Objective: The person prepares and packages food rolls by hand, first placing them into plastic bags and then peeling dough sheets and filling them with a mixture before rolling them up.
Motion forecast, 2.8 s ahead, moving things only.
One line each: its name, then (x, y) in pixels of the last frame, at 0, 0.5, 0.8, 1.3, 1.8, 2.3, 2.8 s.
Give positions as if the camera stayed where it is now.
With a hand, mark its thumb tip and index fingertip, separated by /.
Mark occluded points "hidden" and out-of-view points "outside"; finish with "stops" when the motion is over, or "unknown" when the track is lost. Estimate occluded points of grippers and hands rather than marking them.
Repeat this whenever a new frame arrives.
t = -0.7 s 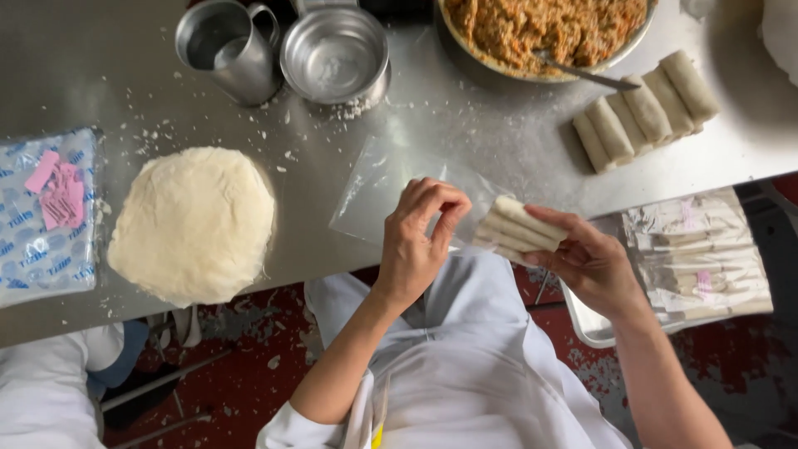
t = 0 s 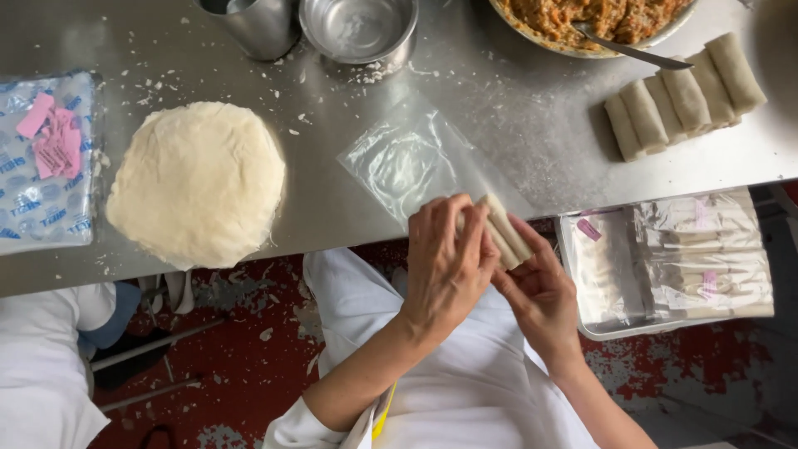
clear plastic bag: (414, 171) (462, 180) (475, 191) (488, 193) (496, 190) (483, 188) (483, 188)
bunch of four spring rolls: (500, 232) (453, 165) (449, 168) (441, 182) (448, 183) (434, 187) (434, 187)
left hand: (487, 230)/(490, 207) (513, 276)/(520, 273) (528, 289)/(531, 301) (401, 199)/(424, 143) (479, 201)/(486, 161) (625, 141)/(609, 108) (646, 126)/(627, 94)
right hand: (498, 275)/(520, 224) (450, 208)/(479, 149) (439, 205)/(465, 151) (466, 210)/(465, 140) (593, 233)/(556, 212) outside (730, 71)/(747, 65)

